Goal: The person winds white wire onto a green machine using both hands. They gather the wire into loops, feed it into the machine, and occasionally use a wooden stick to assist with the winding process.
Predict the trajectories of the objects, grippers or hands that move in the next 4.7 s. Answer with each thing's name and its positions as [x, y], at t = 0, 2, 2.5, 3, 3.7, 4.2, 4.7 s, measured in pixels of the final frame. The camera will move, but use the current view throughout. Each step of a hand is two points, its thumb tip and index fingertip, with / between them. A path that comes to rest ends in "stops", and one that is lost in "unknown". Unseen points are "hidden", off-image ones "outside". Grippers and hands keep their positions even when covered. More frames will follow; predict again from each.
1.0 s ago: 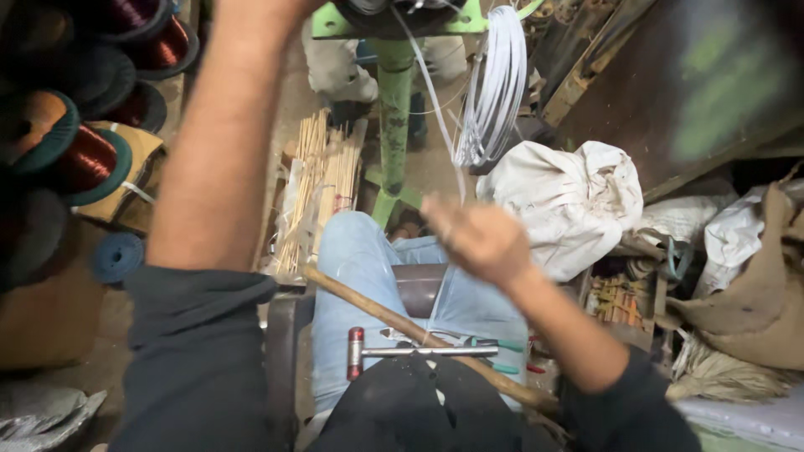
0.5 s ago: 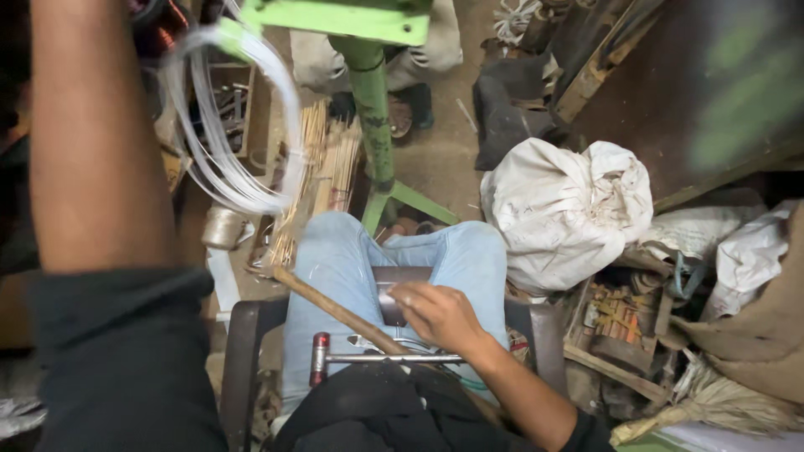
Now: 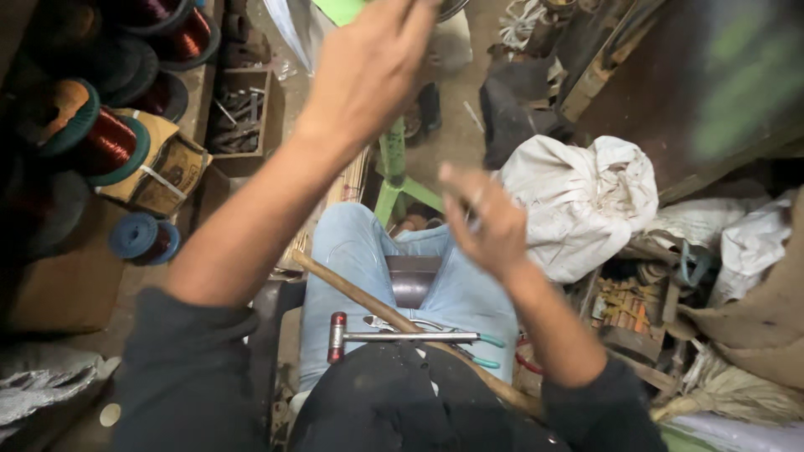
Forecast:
round motor stator on green swivel plate: [408, 5] hidden hidden [378, 9] outside [406, 9] [419, 21]
left hand: [405, 38]/[415, 8] [387, 53]/outside unknown

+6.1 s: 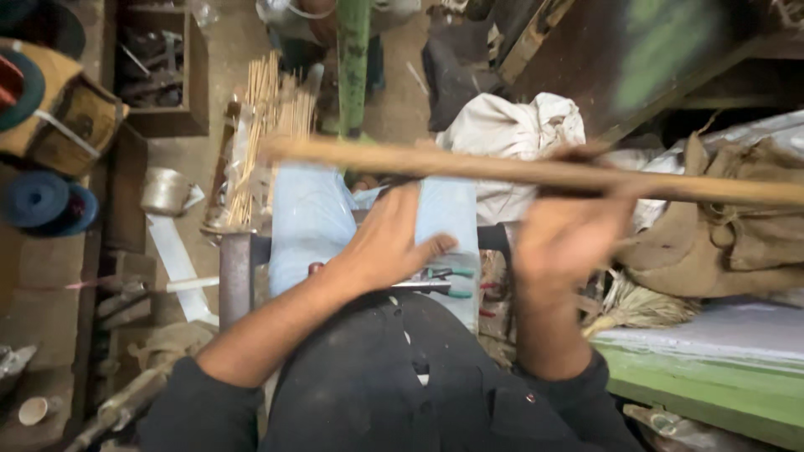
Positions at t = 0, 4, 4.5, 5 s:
long wooden stick: [565, 176] hidden hidden [771, 24]

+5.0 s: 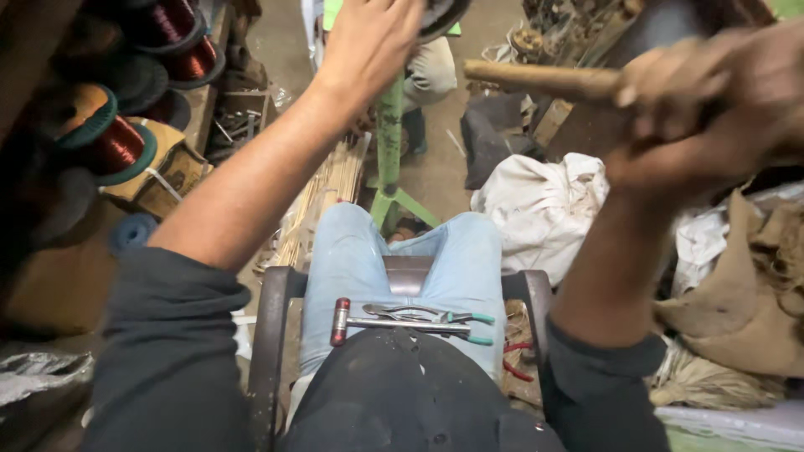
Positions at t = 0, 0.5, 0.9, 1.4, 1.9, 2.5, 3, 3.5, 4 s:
long wooden stick: [653, 90] [616, 89] [592, 88] [569, 87] [605, 148] [605, 105] [577, 30] [582, 1] outside
round motor stator on green swivel plate: [425, 10] [424, 11] [425, 19] [418, 22] [419, 21] outside outside [415, 2] outside
left hand: [402, 27]/[398, 14] [401, 21]/[399, 24] [392, 20]/[392, 15] [412, 27]/outside [401, 26]/outside [403, 9]/[389, 5] [411, 25]/[394, 14] [416, 27]/[394, 13] [414, 31]/[397, 15]
right hand: [741, 64]/[697, 89] outside unknown

